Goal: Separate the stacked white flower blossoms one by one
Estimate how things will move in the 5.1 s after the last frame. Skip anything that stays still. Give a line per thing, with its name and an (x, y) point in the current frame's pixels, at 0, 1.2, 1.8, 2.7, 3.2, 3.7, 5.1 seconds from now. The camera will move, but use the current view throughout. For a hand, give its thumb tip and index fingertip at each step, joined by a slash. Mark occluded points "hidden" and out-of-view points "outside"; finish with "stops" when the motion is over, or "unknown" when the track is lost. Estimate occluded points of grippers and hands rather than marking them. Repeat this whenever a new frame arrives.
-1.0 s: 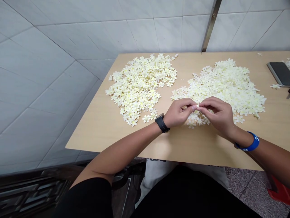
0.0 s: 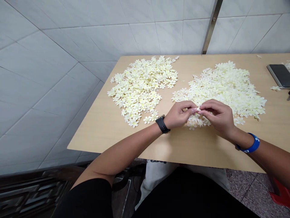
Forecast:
stack of white flower blossoms: (198, 109) (199, 109) (198, 110) (199, 110) (207, 104) (201, 105) (198, 112)
left hand: (202, 109)/(196, 115) (201, 110)/(195, 116) (201, 110)/(195, 116) (199, 111)/(196, 116) (192, 105)/(190, 110) (189, 99)/(183, 102) (200, 110)/(195, 115)
right hand: (198, 111)/(199, 112) (198, 111)/(200, 112) (198, 112)/(200, 112) (199, 111)/(200, 113) (206, 102)/(208, 108) (201, 106)/(201, 109) (196, 110)/(199, 113)

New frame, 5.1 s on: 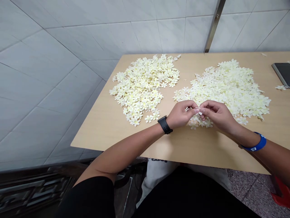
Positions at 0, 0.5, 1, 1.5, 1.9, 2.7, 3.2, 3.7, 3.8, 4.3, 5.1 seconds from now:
stack of white flower blossoms: (200, 112) (199, 111) (199, 110) (198, 106) (199, 105) (201, 106) (200, 108) (199, 108) (198, 108) (201, 106) (207, 100)
left hand: (202, 110)/(197, 114) (199, 109)/(196, 113) (202, 108)/(194, 114) (201, 102)/(192, 113) (201, 102)/(193, 114) (201, 104)/(192, 109) (200, 109)/(201, 110) (197, 106)/(199, 112) (196, 105)/(197, 110) (195, 103)/(193, 108) (188, 97)/(191, 98)
right hand: (198, 109)/(200, 113) (198, 109)/(203, 115) (198, 109)/(201, 114) (199, 112)/(199, 111) (201, 110)/(202, 109) (199, 108)/(202, 110) (200, 108)/(201, 111) (200, 109)/(201, 111) (200, 109)/(201, 111) (201, 107)/(204, 109) (211, 102)/(205, 101)

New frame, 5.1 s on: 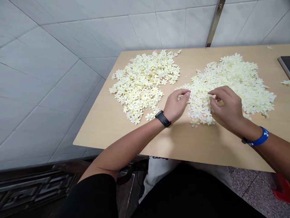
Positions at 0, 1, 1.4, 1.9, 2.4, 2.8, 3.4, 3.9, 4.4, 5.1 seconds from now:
stack of white flower blossoms: (209, 96) (201, 102) (202, 103) (202, 104) (202, 105) (202, 106) (204, 103) (209, 95) (198, 105) (201, 106)
left hand: (189, 93)/(192, 95) (196, 105)/(199, 99) (204, 108)/(196, 112) (201, 105)/(200, 111) (201, 107)/(200, 112) (201, 108)/(199, 112) (198, 104)/(194, 110) (196, 101)/(192, 96) (200, 104)/(198, 106) (204, 108)/(197, 109)
right hand: (213, 98)/(207, 98) (205, 104)/(204, 106) (206, 106)/(203, 107) (204, 107)/(201, 105) (203, 107)/(202, 107) (203, 106)/(202, 109) (207, 103)/(206, 107) (212, 98)/(209, 101) (201, 106)/(201, 107) (203, 106)/(202, 110)

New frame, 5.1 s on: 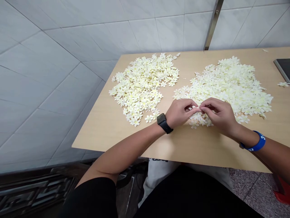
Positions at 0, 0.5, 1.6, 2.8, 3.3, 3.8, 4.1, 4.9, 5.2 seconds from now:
stack of white flower blossoms: (199, 108) (201, 105) (203, 101) (199, 108) (200, 109) (196, 112) (197, 112) (200, 108) (199, 109)
left hand: (202, 110)/(196, 111) (199, 107)/(197, 108) (200, 106)/(195, 109) (203, 109)/(198, 109) (204, 113)/(199, 111) (200, 113)/(195, 112) (199, 112)/(195, 113) (201, 107)/(200, 105) (198, 107)/(197, 108)
right hand: (202, 108)/(201, 111) (203, 103)/(205, 105) (206, 102)/(201, 101) (202, 108)/(199, 111) (200, 110)/(202, 111) (197, 111)/(199, 114) (200, 112)/(199, 115) (203, 108)/(204, 111) (203, 110)/(203, 114)

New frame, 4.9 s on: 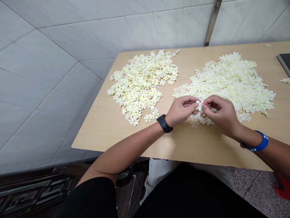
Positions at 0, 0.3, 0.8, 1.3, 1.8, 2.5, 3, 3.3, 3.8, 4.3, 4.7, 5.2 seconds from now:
stack of white flower blossoms: (200, 106) (199, 107) (204, 102) (199, 102) (201, 104) (199, 104) (200, 105) (201, 105) (203, 103) (206, 94) (200, 104) (202, 104)
left hand: (201, 105)/(201, 104) (199, 105)/(197, 107) (193, 100)/(192, 97) (197, 102)/(195, 102) (202, 104)/(201, 107) (199, 101)/(196, 104) (200, 104)/(200, 107) (200, 105)/(200, 108) (201, 106)/(201, 109) (192, 94)/(189, 98) (201, 104)/(200, 107) (202, 105)/(201, 108)
right hand: (203, 106)/(204, 109) (203, 108)/(203, 112) (209, 103)/(210, 107) (205, 104)/(204, 103) (202, 104)/(201, 105) (202, 105)/(203, 107) (201, 107)/(200, 108) (201, 107)/(201, 108) (205, 105)/(203, 108) (210, 99)/(208, 97) (202, 105)/(202, 107) (201, 106)/(203, 108)

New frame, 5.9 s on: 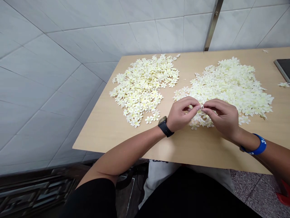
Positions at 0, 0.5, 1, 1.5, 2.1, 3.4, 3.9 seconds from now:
single white flower blossom: hidden (189, 106) (185, 106) (185, 107) (186, 107) (183, 103) (191, 103)
left hand: (202, 108)/(201, 110) (198, 107)/(197, 108) (188, 99)/(184, 99) (199, 107)/(197, 110) (200, 108)/(196, 110) (193, 101)/(191, 104) (199, 103)/(199, 96)
right hand: (202, 108)/(202, 110) (205, 107)/(202, 110) (206, 106)/(204, 110) (202, 107)/(202, 108) (199, 109)/(202, 110) (201, 106)/(201, 106) (209, 106)/(206, 102)

